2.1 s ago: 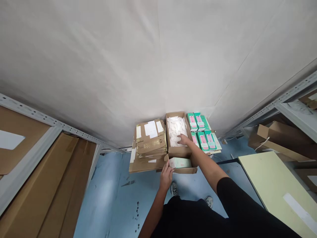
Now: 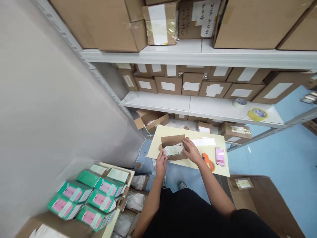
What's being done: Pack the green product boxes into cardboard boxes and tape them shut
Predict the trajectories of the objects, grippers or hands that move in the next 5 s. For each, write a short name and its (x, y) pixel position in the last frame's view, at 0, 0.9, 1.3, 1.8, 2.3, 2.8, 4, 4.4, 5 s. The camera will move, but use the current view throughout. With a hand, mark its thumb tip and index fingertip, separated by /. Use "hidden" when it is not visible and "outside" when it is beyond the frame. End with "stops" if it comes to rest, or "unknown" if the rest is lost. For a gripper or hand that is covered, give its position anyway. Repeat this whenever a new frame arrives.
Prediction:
small cardboard box: (173, 148) (175, 146) (175, 146) (175, 146) (174, 146) (174, 148) (176, 145) (179, 146) (186, 148)
left hand: (166, 157)/(168, 158) (168, 150)/(172, 143) (169, 149)/(172, 143) (171, 145)/(174, 141) (167, 151)/(169, 143) (166, 159)/(170, 145) (168, 148)/(171, 143) (172, 149)/(175, 145) (178, 151)/(180, 147)
right hand: (184, 149)/(182, 141) (184, 152)/(185, 146) (185, 151)/(187, 146) (185, 151)/(188, 146) (182, 151)/(187, 144) (180, 154)/(185, 146) (187, 152)/(189, 147) (205, 156)/(206, 156) (203, 161)/(205, 158)

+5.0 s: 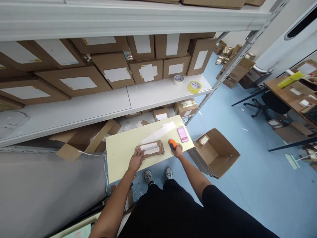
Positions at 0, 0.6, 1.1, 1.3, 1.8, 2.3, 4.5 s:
small cardboard box: (151, 149) (148, 153) (148, 153) (146, 156) (148, 158) (148, 158) hidden
orange and blue tape dispenser: (173, 145) (154, 149) (155, 149) (155, 151) (156, 151) (153, 152) (152, 152)
left hand: (143, 158)/(145, 151) (145, 158)/(145, 151) (145, 152)/(146, 149) (147, 143)/(149, 144) (148, 146)/(149, 146) (141, 149)/(144, 148) unknown
right hand: (172, 150)/(173, 147) (153, 153)/(155, 149) (156, 152)/(156, 149) (156, 154)/(156, 150) (157, 153)/(158, 152) (153, 154)/(153, 147) (150, 153)/(157, 149)

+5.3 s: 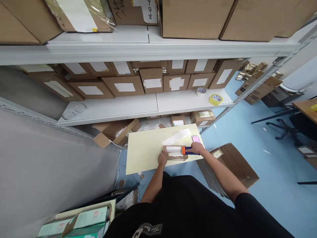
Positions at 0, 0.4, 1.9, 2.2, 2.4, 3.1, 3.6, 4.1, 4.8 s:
small cardboard box: (175, 153) (171, 153) (169, 154) (163, 153) (156, 155) (153, 156) (154, 155) (145, 156) (136, 159)
orange and blue tape dispenser: (188, 150) (192, 151) (192, 154) (180, 155) (162, 154) (157, 154) (175, 150) (150, 155) (152, 159)
left hand: (165, 150)/(165, 153) (160, 150)/(162, 152) (161, 150)/(164, 151) (152, 149)/(153, 150) (145, 150)/(146, 149) (144, 155)/(144, 155) (143, 155)/(144, 155) (131, 157)/(131, 158) (127, 157)/(129, 157)
right hand: (185, 151)/(192, 150) (189, 151)/(196, 151) (191, 153)/(195, 152) (179, 154)/(184, 154) (163, 154)/(168, 152) (155, 155)/(160, 151) (174, 150)/(179, 148) (152, 154)/(158, 153) (152, 157)/(158, 156)

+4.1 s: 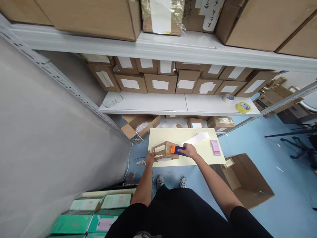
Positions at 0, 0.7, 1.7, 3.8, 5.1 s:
small cardboard box: (164, 151) (158, 152) (160, 149) (172, 138) (172, 138)
orange and blue tape dispenser: (178, 150) (180, 154) (198, 148) (201, 152) (201, 152)
strip of white labels: (197, 138) (197, 138) (197, 138) (197, 138) (206, 132)
left hand: (154, 149)/(152, 150) (152, 148)/(152, 149) (155, 146)/(154, 147) (189, 146)/(186, 140) (204, 130)/(201, 130)
right hand: (179, 150)/(183, 150) (179, 152)/(183, 152) (199, 151)/(201, 151) (198, 139)/(196, 137) (217, 132)/(218, 135)

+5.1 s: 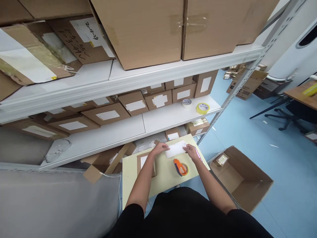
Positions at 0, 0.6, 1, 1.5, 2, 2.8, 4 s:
white label: hidden (184, 147) (171, 152) (151, 154) (151, 156) (156, 168) (136, 168)
left hand: (170, 149)/(169, 149) (176, 142)/(177, 140) (169, 153)/(168, 152) (153, 157)/(153, 155) (154, 160)/(154, 157) (153, 162)/(157, 162) (133, 170)/(140, 170)
right hand: (183, 147)/(187, 149) (190, 149)/(192, 150) (176, 150)/(176, 150) (163, 161)/(163, 160) (163, 161)/(163, 162) (159, 164)/(160, 165) (134, 173)/(140, 173)

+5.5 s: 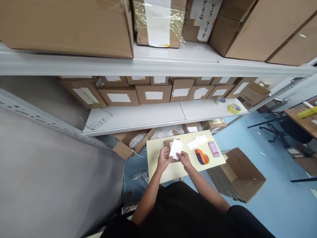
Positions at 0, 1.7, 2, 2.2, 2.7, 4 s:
small cardboard box: (171, 149) (169, 153) (169, 154) (170, 153) (161, 154) (239, 157)
white label: (176, 149) (173, 151) (174, 151) (173, 150) (161, 154) (255, 155)
right hand: (176, 152)/(176, 155) (176, 153)/(178, 152) (180, 154)/(181, 152) (181, 153)/(179, 153) (169, 158)/(169, 155) (258, 164)/(253, 161)

